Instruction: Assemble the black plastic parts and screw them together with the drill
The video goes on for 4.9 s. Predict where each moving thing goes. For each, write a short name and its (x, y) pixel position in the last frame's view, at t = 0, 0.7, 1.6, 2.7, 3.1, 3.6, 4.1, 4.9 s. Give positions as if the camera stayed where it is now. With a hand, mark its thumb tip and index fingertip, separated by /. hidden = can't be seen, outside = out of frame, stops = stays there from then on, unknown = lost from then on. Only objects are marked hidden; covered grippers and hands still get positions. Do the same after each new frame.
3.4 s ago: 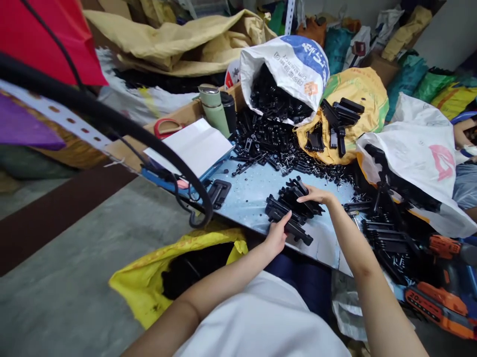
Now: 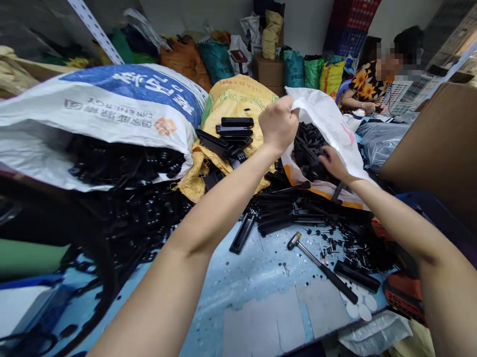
white sack with pink logo: (328, 139) (324, 178) (327, 144) (320, 154) (320, 154) (320, 154) (320, 154) (325, 162)
left hand: (290, 104)/(293, 111) (292, 222)/(290, 223) (306, 231)/(306, 211) (291, 293)/(292, 263) (298, 280)/(301, 254) (319, 248)/(324, 236) (319, 228)/(322, 227) (294, 183)/(288, 167)
right hand: (316, 161)/(314, 157) (311, 125)/(327, 124) (366, 204)/(372, 222) outside (308, 343)/(313, 337) (357, 239)/(353, 231) (350, 237)/(350, 234) (312, 124)/(309, 119)

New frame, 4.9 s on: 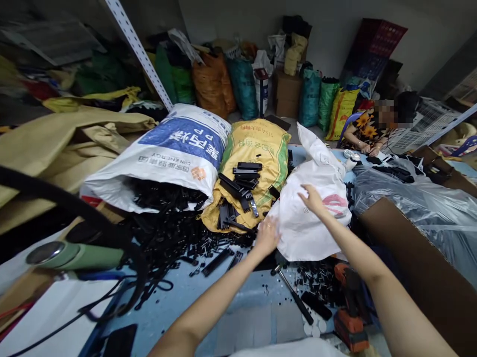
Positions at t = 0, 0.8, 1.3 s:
left hand: (279, 233)/(277, 218) (295, 245)/(298, 233) (270, 243)/(278, 234)
right hand: (298, 194)/(298, 186) (317, 164)/(317, 170) (298, 264)/(296, 274)

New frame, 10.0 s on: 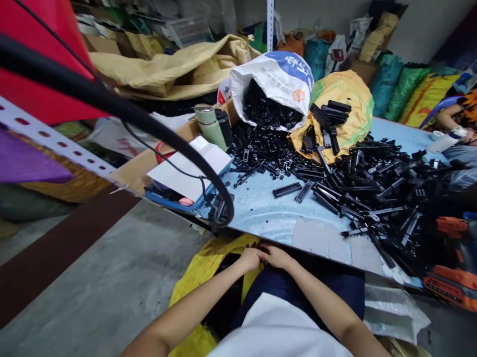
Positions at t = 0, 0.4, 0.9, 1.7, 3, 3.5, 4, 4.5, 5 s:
green thermos bottle: (210, 129) (210, 129) (210, 129) (210, 123) (195, 209) (177, 214) (163, 217) (190, 214) (205, 210)
thermos lid cup with strap: (205, 113) (205, 113) (205, 113) (205, 110) (196, 196) (239, 204) (243, 204) stops
left hand: (263, 257)/(264, 257) (292, 264)/(296, 255) (294, 260)/(297, 247) (221, 127)/(201, 124) (212, 216)/(190, 203) unknown
right hand: (256, 251)/(255, 246) (311, 284)/(304, 280) (310, 302)/(303, 296) (292, 244)/(284, 243) (183, 208)/(201, 188) (233, 214)/(241, 198) (219, 232)/(220, 229) (200, 197)/(207, 200) (228, 204)/(210, 192)

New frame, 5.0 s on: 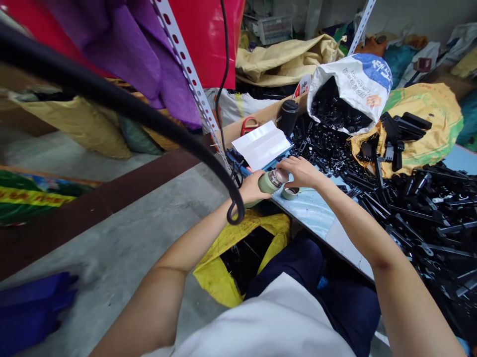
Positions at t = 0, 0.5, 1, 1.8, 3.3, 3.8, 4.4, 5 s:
green thermos bottle: (268, 183) (273, 188) (272, 193) (266, 187) (269, 189) (278, 188) (297, 125) (292, 117)
left hand: (271, 195)/(269, 177) (274, 199)/(274, 179) (276, 194)/(276, 177) (274, 193)/(275, 186) (275, 196)/(279, 181) (281, 195)/(282, 177) (299, 127)/(286, 109) (293, 121)/(283, 107)
right hand: (286, 185)/(276, 170) (288, 191)/(280, 172) (281, 174)/(280, 153) (339, 177)/(333, 174) (311, 155)/(300, 157) (306, 186)/(295, 176) (354, 190)/(353, 167) (379, 234)/(377, 223)

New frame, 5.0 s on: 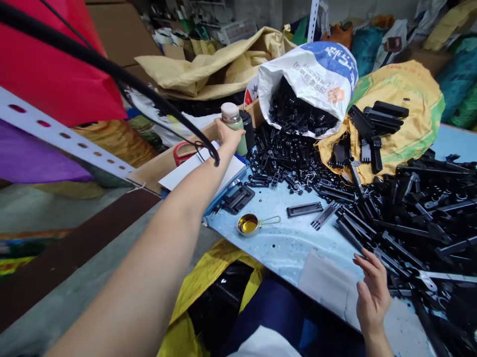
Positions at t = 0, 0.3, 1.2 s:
green thermos bottle: (235, 130) (231, 132) (230, 139)
left hand: (243, 133)/(225, 119) (241, 134)/(221, 124) (281, 244)/(278, 231)
right hand: (359, 279)/(355, 259) (349, 269)/(345, 252) (360, 332)/(356, 320)

